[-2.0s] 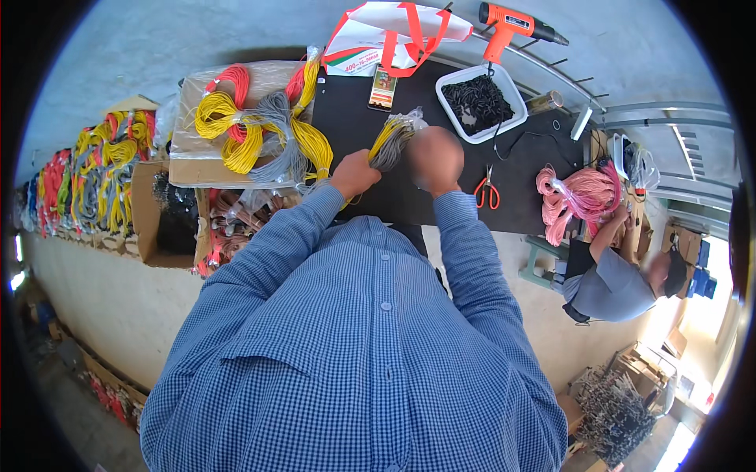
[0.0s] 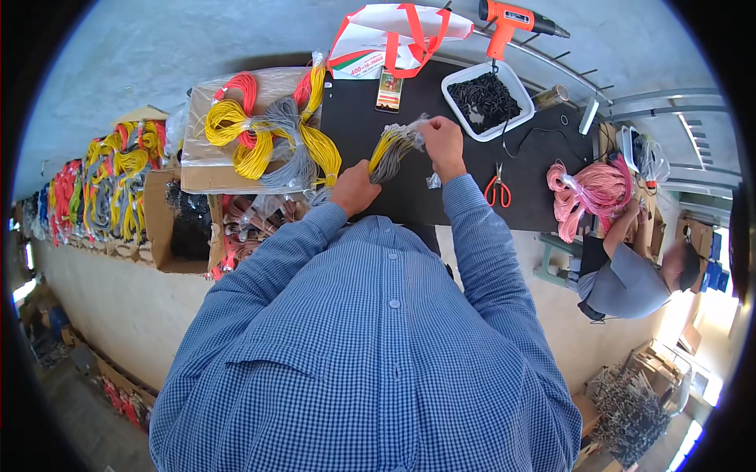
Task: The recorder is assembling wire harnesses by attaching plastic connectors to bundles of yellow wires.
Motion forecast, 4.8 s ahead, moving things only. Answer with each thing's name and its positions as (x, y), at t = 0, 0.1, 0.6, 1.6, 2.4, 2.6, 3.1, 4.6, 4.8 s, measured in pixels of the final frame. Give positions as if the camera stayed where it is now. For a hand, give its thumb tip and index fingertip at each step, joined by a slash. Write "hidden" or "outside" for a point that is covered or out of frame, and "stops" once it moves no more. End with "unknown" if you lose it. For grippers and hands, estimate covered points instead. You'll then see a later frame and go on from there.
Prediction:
yellow and gray wire bundle: (327, 163) (329, 164) (334, 163) (337, 184) (343, 167) (342, 163) (332, 148) (336, 156) (338, 161)
clear plastic wrap: hidden hidden (423, 137) (430, 210) (442, 166) (437, 162) (398, 125) (423, 141) (427, 140)
left hand: (375, 186)/(366, 175) (377, 186)/(367, 175) (380, 191)/(370, 179) (372, 218)/(376, 199) (381, 196)/(377, 180) (376, 192)/(371, 179) (354, 171)/(347, 159) (375, 178)/(366, 167) (381, 184)/(371, 172)
right hand: (416, 128)/(419, 126) (427, 130)/(427, 134) (422, 143)/(431, 138) (436, 197)/(432, 201) (427, 177)/(423, 183) (433, 176)/(429, 180) (445, 151)/(441, 152) (434, 147)/(437, 148) (428, 140)/(434, 142)

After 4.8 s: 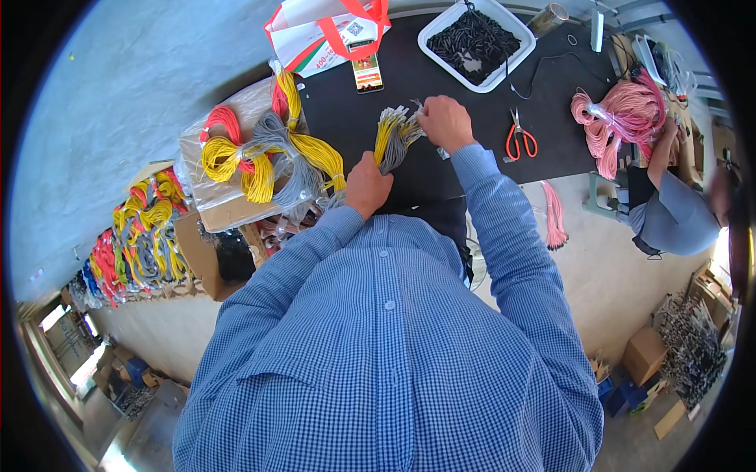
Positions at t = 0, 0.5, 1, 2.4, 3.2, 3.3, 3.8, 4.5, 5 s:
clear plastic wrap: (419, 112) (451, 109) (455, 139) hidden hidden hidden hidden hidden hidden
left hand: (385, 175)/(372, 166) (377, 164)/(365, 155) (355, 174)/(347, 162) (377, 156)/(376, 140) (378, 150)/(376, 138) (380, 152)/(378, 139) (372, 160)/(369, 143) (391, 171)/(383, 153) (410, 182)/(388, 143)
right hand: (421, 113)/(428, 111) (464, 111)/(459, 112) (462, 142)/(464, 139) (422, 307)/(419, 307) (499, 237)/(485, 241) (494, 240)/(481, 246) (492, 347)/(489, 348) (480, 215)/(479, 214) (435, 130)/(434, 126)

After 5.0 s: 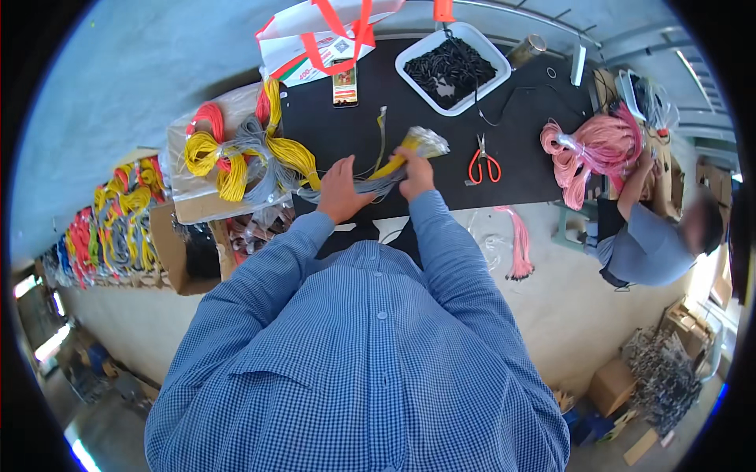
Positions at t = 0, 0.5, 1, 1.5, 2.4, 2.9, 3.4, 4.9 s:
yellow and gray wire bundle: (310, 175) (307, 174) (337, 213) (337, 213) (332, 168) (277, 168) (299, 162) (310, 168)
left hand: (367, 195)/(348, 157) (347, 194)/(337, 170) (327, 94)/(321, 81) (302, 193)/(291, 194) (311, 155)/(321, 156) (236, 144)/(240, 141) (283, 144)/(287, 145) (416, 169)/(412, 169)
right hand: (394, 147)/(396, 143) (432, 184)/(432, 185) (440, 230)/(438, 233) (436, 203)/(437, 200) (421, 191)/(410, 178) (356, 194)/(349, 177) (383, 177)/(379, 166) (424, 167)/(420, 161)

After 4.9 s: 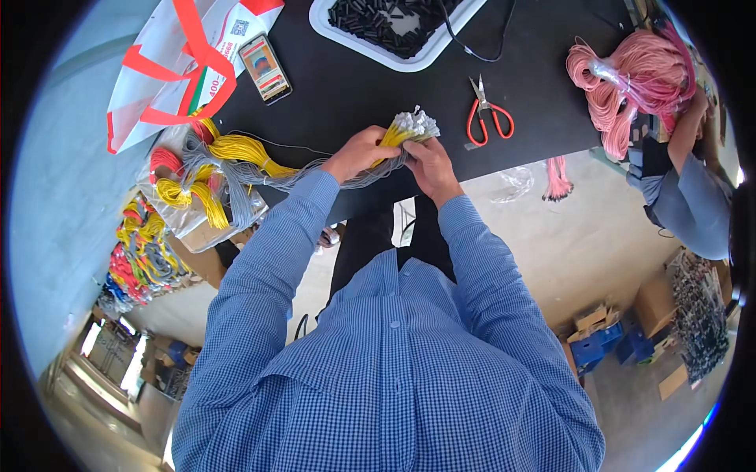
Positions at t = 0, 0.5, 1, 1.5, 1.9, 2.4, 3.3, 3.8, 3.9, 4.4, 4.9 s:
yellow and gray wire bundle: (279, 172) (278, 169) (275, 172) (273, 168) (278, 171) (279, 171) (287, 174) (286, 172) (288, 169) (295, 171) (297, 176)
left hand: (400, 148)/(397, 142) (386, 134)/(385, 118) (378, 133)/(373, 118) (340, 102)/(348, 95) (377, 112)/(371, 106) (382, 122)/(384, 116) (176, 189)/(180, 197) (363, 110)/(358, 102) (391, 110)/(385, 98) (394, 135)/(397, 126) (409, 147)/(406, 145)
right hand: (410, 141)/(406, 129) (413, 140)/(411, 129) (412, 141)/(413, 132) (406, 133)/(405, 123) (397, 126)/(400, 119) (403, 124)/(406, 112) (424, 143)/(422, 145) (424, 168)/(434, 163) (397, 161)/(402, 135) (387, 114)/(385, 112) (388, 106)/(387, 88)

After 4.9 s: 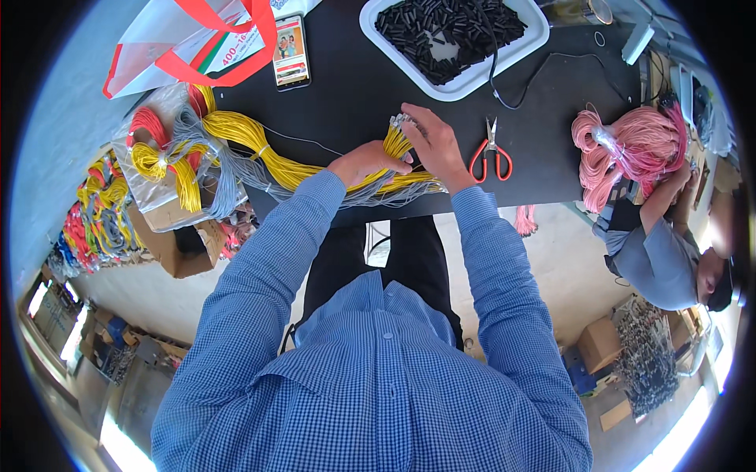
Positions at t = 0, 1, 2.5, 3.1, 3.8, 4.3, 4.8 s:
yellow and gray wire bundle: (287, 173) (290, 177) (295, 161) (285, 170) (285, 182) (282, 172) (279, 187)
white tray of black sleeves: (454, 38) (454, 38) (454, 38) (454, 38) (446, 53) (454, 33) (454, 33)
left hand: (413, 170)/(409, 166) (401, 146)/(394, 150) (395, 121)/(390, 120) (397, 142)/(403, 135) (391, 138)/(390, 133) (400, 132)/(395, 130) (386, 178)/(387, 168)
right hand: (407, 125)/(408, 108) (438, 174)/(440, 161) (465, 171)/(467, 164) (386, 107)/(386, 85) (441, 112)/(443, 111) (438, 110)/(436, 105) (319, 58)/(304, 62)

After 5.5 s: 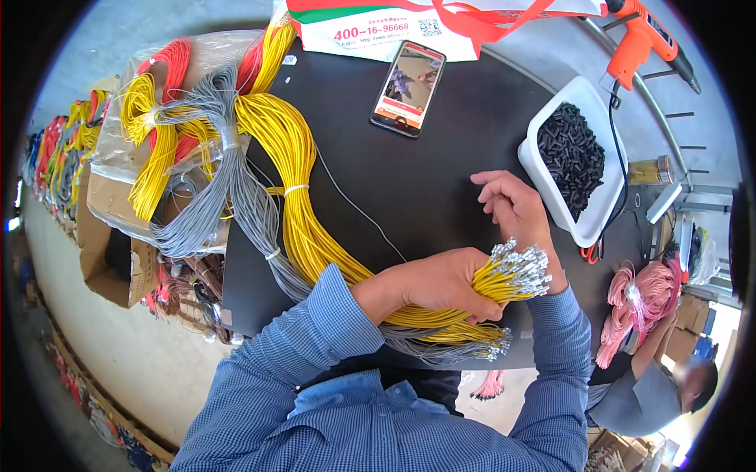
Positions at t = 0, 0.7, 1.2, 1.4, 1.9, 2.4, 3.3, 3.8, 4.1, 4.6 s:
yellow and gray wire bundle: (305, 242) (305, 246) (318, 256) (318, 240) (310, 203) (309, 232) (309, 243) (311, 244) (323, 272) (331, 275)
white tray of black sleeves: (573, 158) (573, 158) (573, 158) (573, 158) (573, 158) (573, 158) (573, 158) (577, 164) (591, 191) (591, 191)
left hand: (502, 317)/(499, 312) (498, 313)/(498, 309) (486, 245)/(479, 242) (480, 228)/(474, 221) (477, 201)/(471, 190) (483, 219)/(476, 207) (508, 246)/(508, 239) (496, 247)/(495, 243) (504, 265)/(501, 263) (497, 265)/(494, 263)
right hand: (500, 199)/(488, 199) (490, 121)/(474, 98) (548, 367)/(543, 361) (504, 401)/(501, 406) (474, 424)/(471, 421) (429, 438)/(425, 439) (528, 391)/(516, 384) (547, 199)/(552, 184) (552, 241)/(561, 206) (476, 249)/(487, 212)

